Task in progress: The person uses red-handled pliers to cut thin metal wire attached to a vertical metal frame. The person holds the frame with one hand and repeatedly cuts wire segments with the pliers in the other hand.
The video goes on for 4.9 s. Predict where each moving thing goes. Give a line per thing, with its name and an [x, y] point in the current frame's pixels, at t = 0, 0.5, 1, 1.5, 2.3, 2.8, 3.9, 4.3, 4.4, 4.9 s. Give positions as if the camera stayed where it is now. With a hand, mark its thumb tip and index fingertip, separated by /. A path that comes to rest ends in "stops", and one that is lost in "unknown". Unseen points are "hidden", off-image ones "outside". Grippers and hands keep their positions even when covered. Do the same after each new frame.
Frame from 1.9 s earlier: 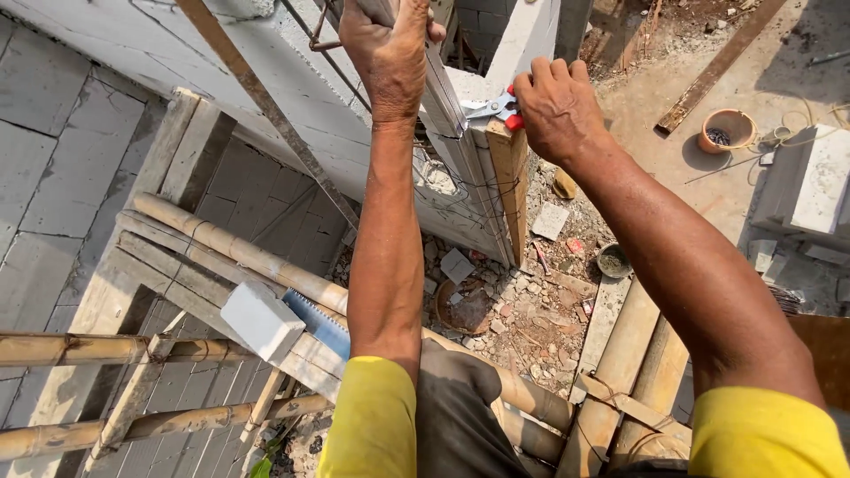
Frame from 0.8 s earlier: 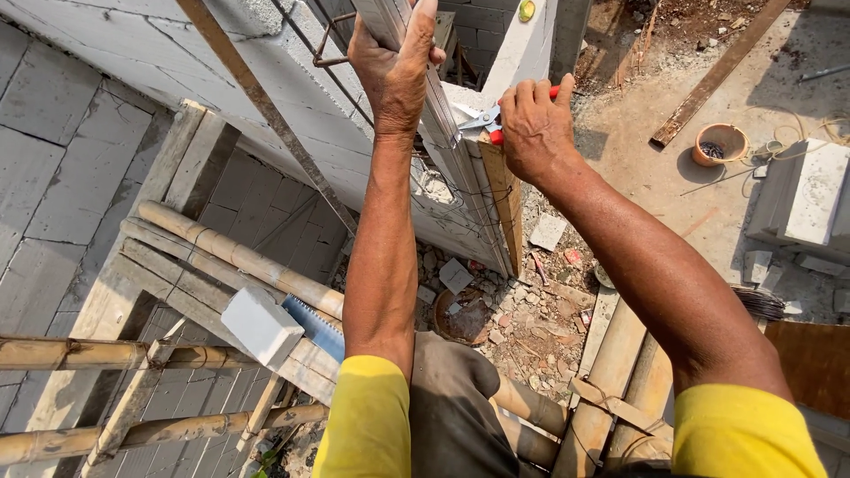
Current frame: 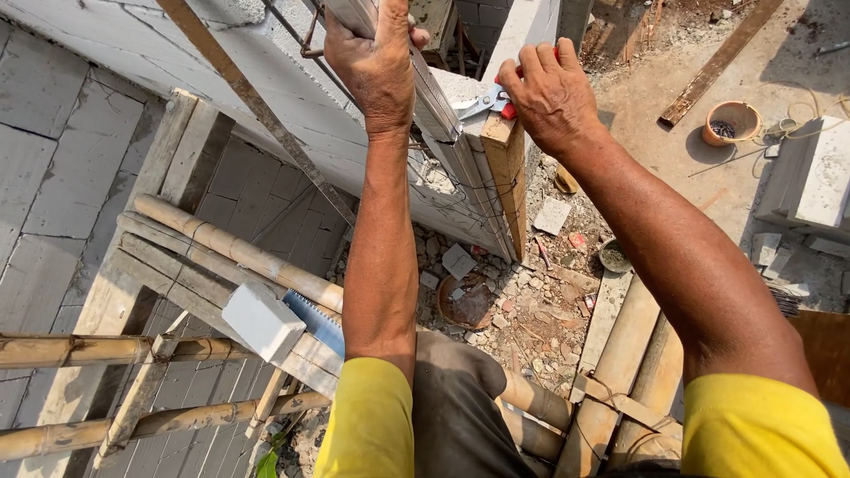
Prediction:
red-handled metal snips: [497, 100] [566, 85] [455, 212] [444, 178] [443, 162] [434, 188] [422, 179] [522, 167] [509, 177] [481, 234]
long silver metal channel piece: [405, 56] [411, 69] [424, 78] [427, 82] [437, 78] [407, 74] [343, 149] [461, 143] [439, 152] [306, 202]
left hand: outside outside/[373, 8] outside/[371, 17] [370, 16]/[368, 31] [358, 13]/[354, 26] outside [473, 216]/[453, 192] [422, 248]/[391, 164] [291, 295]/[260, 142] [164, 197]/[137, 121]
right hand: [521, 86]/[518, 65] [581, 96]/[592, 73] [449, 224]/[430, 228] [434, 181]/[414, 186] [431, 161]/[414, 180] [427, 191]/[414, 192] [383, 270]/[394, 139] [466, 210]/[490, 135] [472, 218]/[494, 163] [452, 269]/[475, 217]

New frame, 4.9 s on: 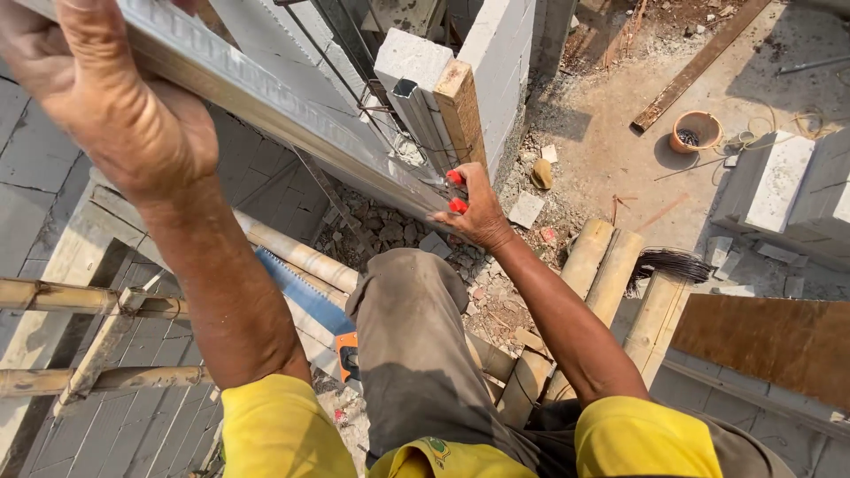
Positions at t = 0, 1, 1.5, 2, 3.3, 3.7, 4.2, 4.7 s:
red-handled metal snips: [454, 191] [495, 161] [466, 225] [480, 230] [531, 251] [514, 230] [529, 85] [497, 70]
long silver metal channel piece: [286, 119] [470, 135] [314, 81] [323, 152] [366, 170] [391, 169] stops
left hand: [155, 60]/outside [288, 63]/[289, 37] outside [248, 74]/[237, 66] [375, 167]/[360, 161] [421, 176]/[386, 169] [428, 265]/[410, 253] [437, 268]/[414, 262]
right hand: [425, 223]/[449, 174] [472, 172]/[493, 146] [463, 228]/[470, 209] [476, 242]/[483, 220] [527, 243]/[522, 253] [510, 233]/[509, 237] [552, 102]/[552, 70] [525, 87]/[514, 44]

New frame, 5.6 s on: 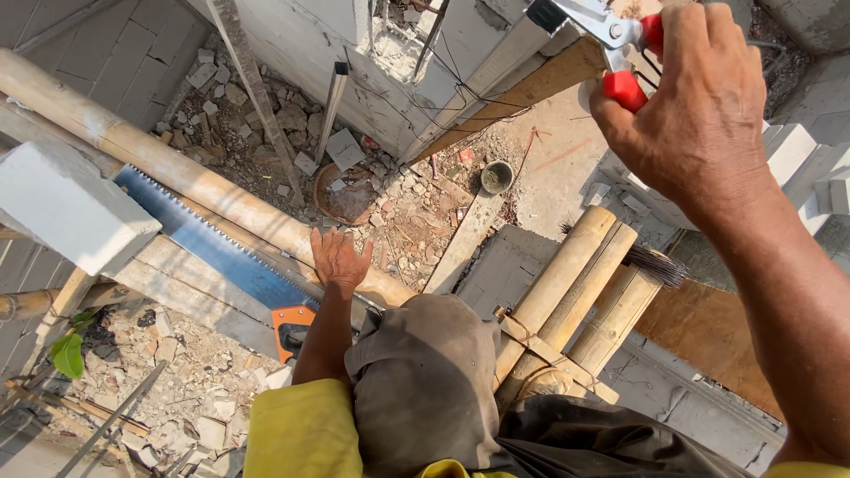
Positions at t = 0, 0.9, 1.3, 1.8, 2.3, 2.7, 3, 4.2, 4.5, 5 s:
red-handled metal snips: [622, 40] [475, 283] [608, 179] [617, 85] [620, 80] [624, 74] [623, 65] [623, 9] [626, 6] outside
right hand: [609, 85]/[668, 49] [487, 295]/[449, 279] [580, 215]/[605, 178] [606, 139]/[663, 95] [621, 121]/[662, 99] [628, 112]/[672, 90] [629, 101]/[670, 72] [660, 31]/outside [669, 30]/outside [654, 22]/outside

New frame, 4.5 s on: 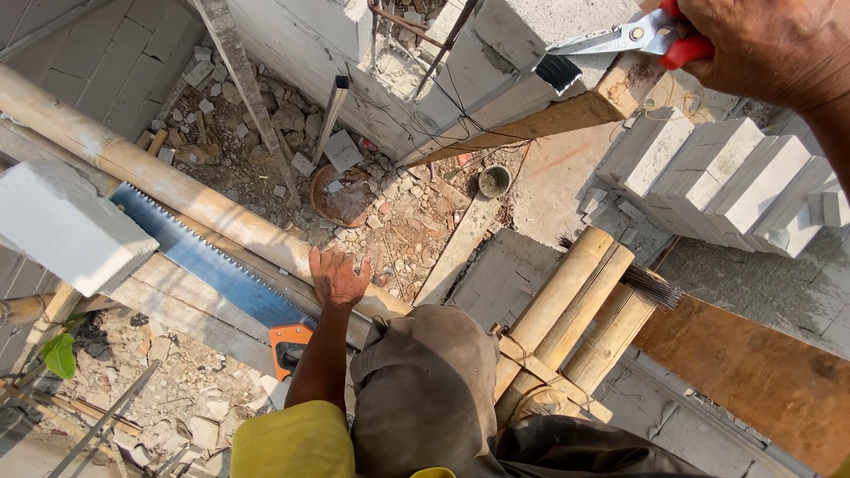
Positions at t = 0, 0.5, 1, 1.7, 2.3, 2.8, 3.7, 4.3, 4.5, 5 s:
red-handled metal snips: [645, 35] [637, 25] [639, 27] [632, 24] [647, 28] [697, 107] [632, 79] [634, 91] [630, 101] [615, 124]
right hand: [688, 60]/[684, 5] [672, 51]/[659, 2] [682, 55]/outside [669, 36]/outside [690, 38]/outside [709, 126]/[745, 85] [675, 117]/[696, 41] [668, 131]/[708, 63] [664, 148]/[720, 84] [628, 162]/[693, 158]

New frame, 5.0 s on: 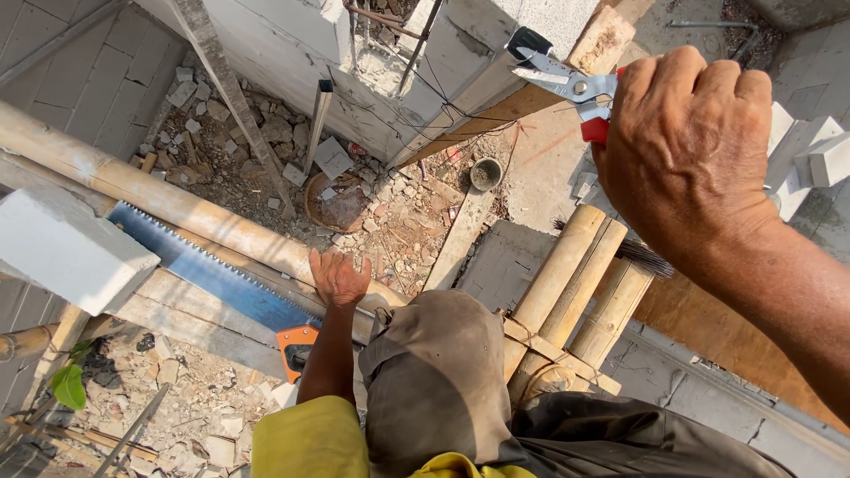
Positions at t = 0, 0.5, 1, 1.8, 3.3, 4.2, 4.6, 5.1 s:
red-handled metal snips: [588, 92] [586, 103] [582, 104] [590, 177] [635, 207] [618, 202] [534, 205] [497, 147]
left hand: [368, 259]/[349, 259] [368, 257]/[351, 259] [368, 256]/[349, 255] [367, 259]/[349, 259] [479, 75]/[483, 55] [493, 108]/[492, 78] [482, 82]/[488, 66] [469, 113]/[495, 84]
right hand: [606, 128]/[666, 115] [613, 120]/[658, 123] [624, 126]/[665, 128] [571, 203]/[574, 206] [614, 232]/[621, 214] [598, 229]/[601, 212] [531, 222]/[509, 229] [502, 154]/[470, 190]

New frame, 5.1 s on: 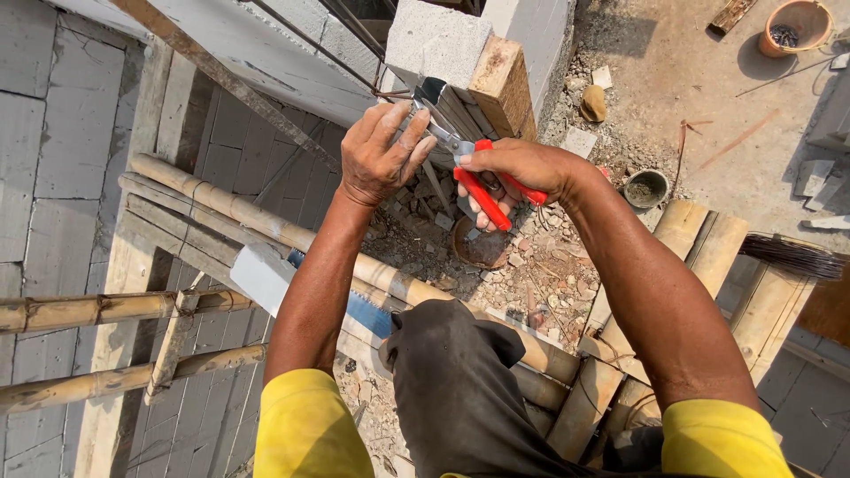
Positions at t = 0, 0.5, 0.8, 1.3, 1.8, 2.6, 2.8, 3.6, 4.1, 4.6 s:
red-handled metal snips: [469, 153] [462, 149] [457, 147] [456, 137] [460, 138] [439, 143] [431, 141] stops
left hand: [433, 135]/[426, 112] [383, 211]/[348, 185] [393, 396]/[373, 349] [533, 463]/[520, 395] [473, 392]/[463, 339] [468, 385]/[468, 335] [464, 391]/[465, 338] [460, 386]/[462, 333] [448, 384]/[451, 333] [447, 360]/[451, 315]
right hand: [463, 157]/[465, 190] [460, 148]/[454, 181] [451, 150]/[451, 181] [455, 143]/[459, 176] [454, 141]/[466, 175] [442, 134]/[419, 173] [435, 135]/[412, 173] [428, 135]/[404, 167] [417, 132]/[391, 160] [418, 134]/[398, 164]

